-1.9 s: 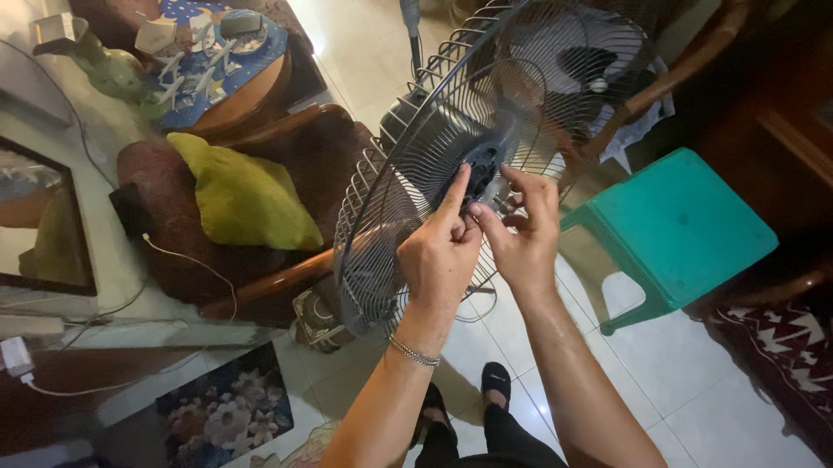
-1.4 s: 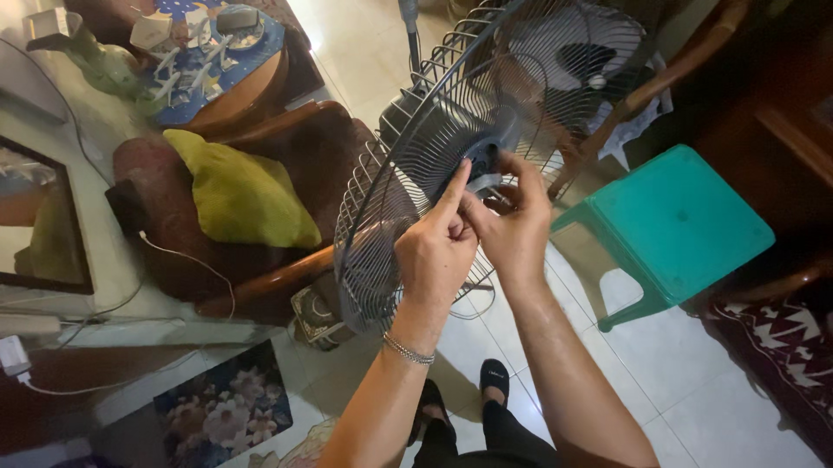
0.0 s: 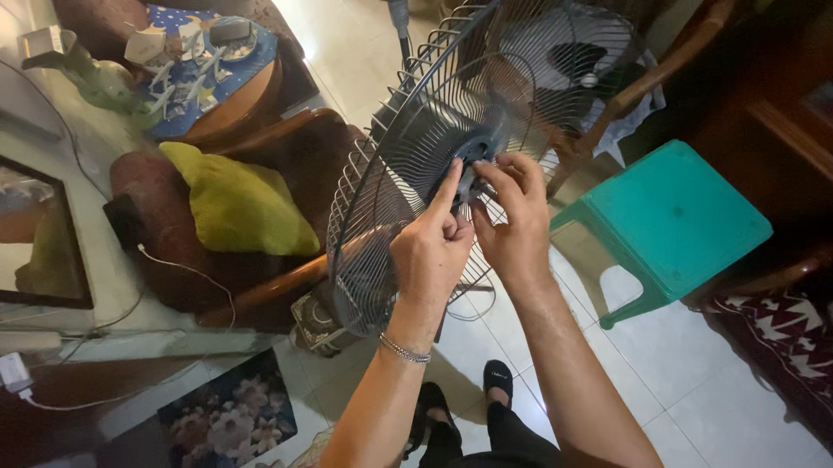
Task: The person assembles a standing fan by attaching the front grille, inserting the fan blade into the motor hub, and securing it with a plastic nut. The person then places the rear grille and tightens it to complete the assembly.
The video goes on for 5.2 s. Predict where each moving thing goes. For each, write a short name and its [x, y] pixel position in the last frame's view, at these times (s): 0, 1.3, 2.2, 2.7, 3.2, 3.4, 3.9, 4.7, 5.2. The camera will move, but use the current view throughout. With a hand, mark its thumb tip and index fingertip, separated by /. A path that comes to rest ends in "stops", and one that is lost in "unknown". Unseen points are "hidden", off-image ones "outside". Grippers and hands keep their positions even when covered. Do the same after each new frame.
black wire rear fan grille: [442, 159] [461, 157] [464, 154] stops
right hand: [470, 204]/[481, 162] [472, 203]/[495, 163] [466, 202]/[502, 159] [468, 196]/[500, 156] [472, 197]/[499, 157] [468, 190]/[496, 162] [472, 194]/[498, 158] stops

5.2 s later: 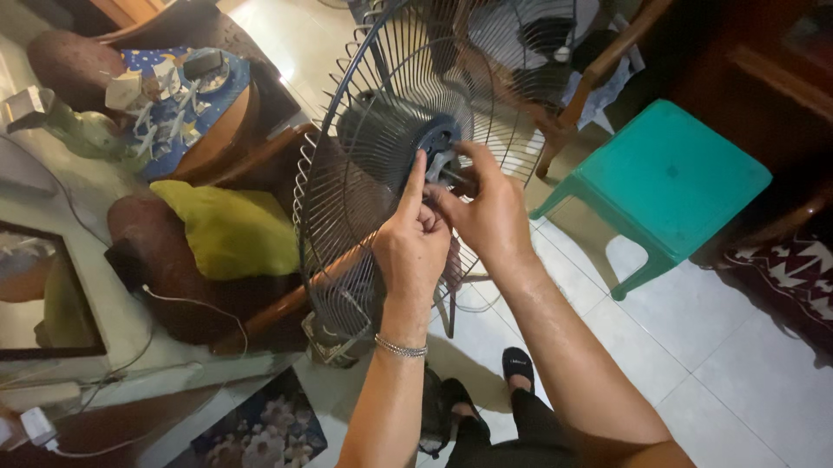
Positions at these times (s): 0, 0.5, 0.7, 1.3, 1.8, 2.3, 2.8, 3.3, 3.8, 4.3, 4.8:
left hand: [435, 213]/[418, 154] [434, 217]/[418, 154] [435, 216]/[417, 154] [432, 218]/[417, 155] [435, 220]/[417, 158] [431, 221]/[418, 159] [434, 223]/[415, 162] [433, 223]/[416, 159] [432, 224]/[415, 161] [434, 226]/[413, 163] [166, 250]/[141, 211]
right hand: [433, 190]/[455, 144] [432, 179]/[461, 161] [428, 184]/[461, 154] [425, 183]/[458, 159] [427, 189]/[459, 160] [433, 182]/[465, 153] [428, 201]/[462, 162] [431, 201]/[463, 159] [429, 211]/[458, 160] [432, 201]/[455, 169] [427, 199]/[455, 160]

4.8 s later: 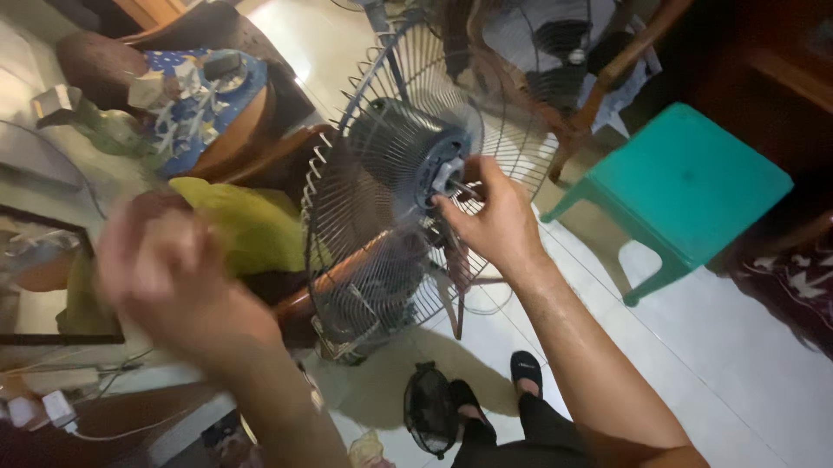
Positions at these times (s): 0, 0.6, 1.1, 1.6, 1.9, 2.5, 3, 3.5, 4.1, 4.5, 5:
black wire rear fan grille: [431, 164] [434, 188] [439, 171] [451, 165] [455, 160] [449, 167] [444, 160] [437, 164] [436, 160] stops
left hand: [190, 241]/[167, 204] [391, 144]/[365, 108] [389, 189]/[400, 145] [374, 180]/[344, 97] [335, 143]/[341, 79] [338, 142]/[338, 78] [382, 167]/[382, 112] [415, 214]/[402, 146] [414, 220]/[406, 145] [414, 219]/[405, 141] [405, 215]/[405, 148]
right hand: [438, 199]/[466, 162] [439, 204]/[468, 164] [442, 178]/[469, 184] [439, 187]/[468, 184] [427, 214]/[475, 158] [428, 213]/[474, 149] [429, 212]/[475, 149] [426, 213]/[466, 151] [446, 200]/[470, 154] [440, 187]/[469, 185] [434, 197]/[463, 191]

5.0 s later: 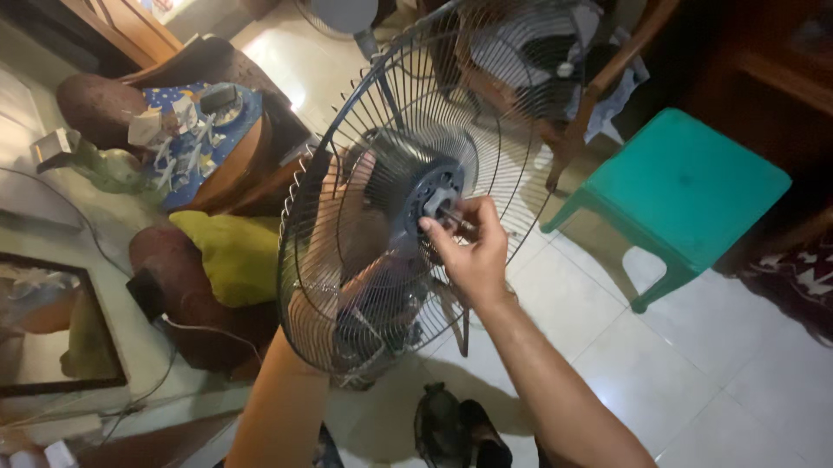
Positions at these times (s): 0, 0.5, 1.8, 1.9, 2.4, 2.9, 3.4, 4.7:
right hand: [427, 223]/[456, 215] [427, 217]/[458, 198] [421, 225]/[454, 191] [426, 222]/[451, 178] [423, 224]/[447, 178] [411, 250]/[465, 164] [409, 250]/[466, 154] [416, 231]/[454, 166]

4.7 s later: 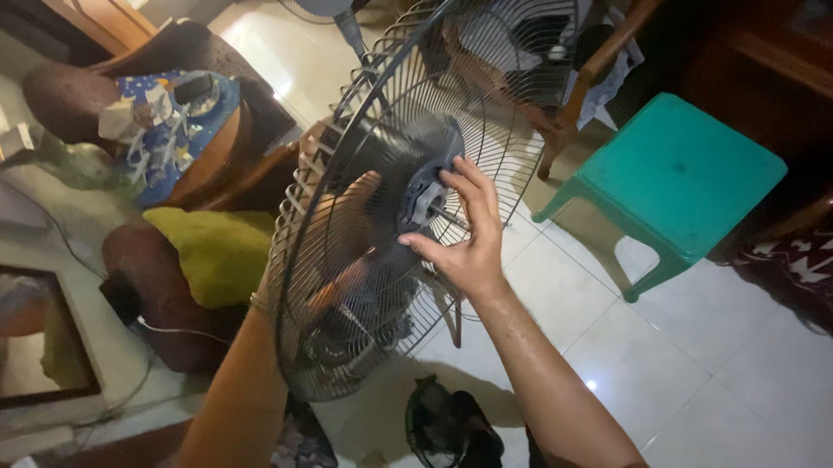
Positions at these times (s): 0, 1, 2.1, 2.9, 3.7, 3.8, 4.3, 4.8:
black wire rear fan grille: [410, 195] [414, 197] [391, 207] [403, 174] [399, 177] [402, 179] stops
left hand: [368, 239]/[363, 178] [396, 166]/[350, 118] [359, 188]/[336, 158] [319, 185]/[296, 157] [317, 189]/[294, 163] [320, 187]/[297, 161] [343, 179]/[321, 152] [346, 176]/[323, 152]
right hand: [401, 244]/[444, 174] [426, 197]/[451, 186] [421, 190]/[434, 214] [422, 186]/[444, 183] [402, 218]/[434, 190] [406, 198]/[437, 193] [406, 205]/[430, 195] [403, 214]/[435, 189]

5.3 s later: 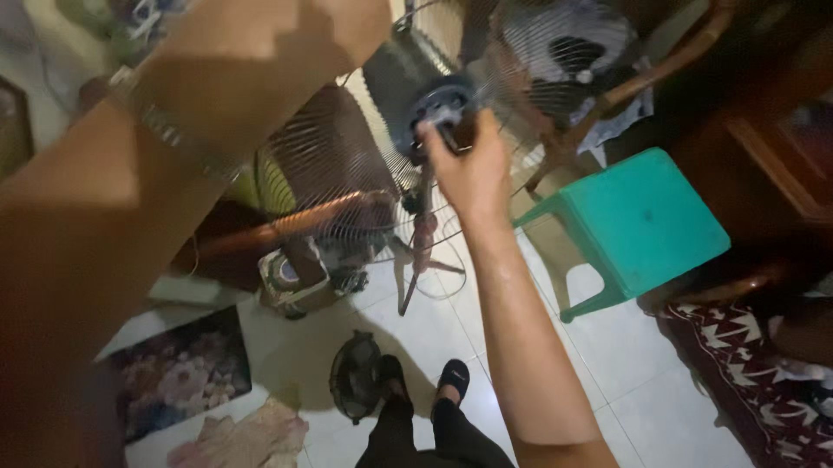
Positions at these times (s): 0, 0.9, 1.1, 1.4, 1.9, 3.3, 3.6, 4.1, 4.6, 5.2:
black wire rear fan grille: [423, 117] [419, 116] [418, 115] [427, 119] [423, 123] [406, 123] [414, 129] [414, 129] [418, 134] [421, 126]
gray plastic lock nut: [445, 120] [437, 120] [437, 117] [451, 117] [448, 119] [434, 132] [434, 132] [430, 129] [431, 142] [435, 132]
left hand: [342, 88]/[324, 63] [336, 105]/[315, 87] [353, 107]/[333, 88] [383, 114]/[363, 92] [405, 109]/[382, 86] outside [385, 82]/[375, 42] [380, 72]/[373, 42] [395, 79]/[374, 35] [390, 93]/[369, 35]
right hand: [423, 131]/[459, 123] [422, 133]/[462, 117] [422, 126]/[463, 118] [440, 115]/[453, 129] [441, 110]/[440, 127] [445, 165]/[452, 170] [453, 163]/[455, 168] [417, 147]/[449, 122] [417, 153]/[452, 137] [419, 146]/[457, 136]

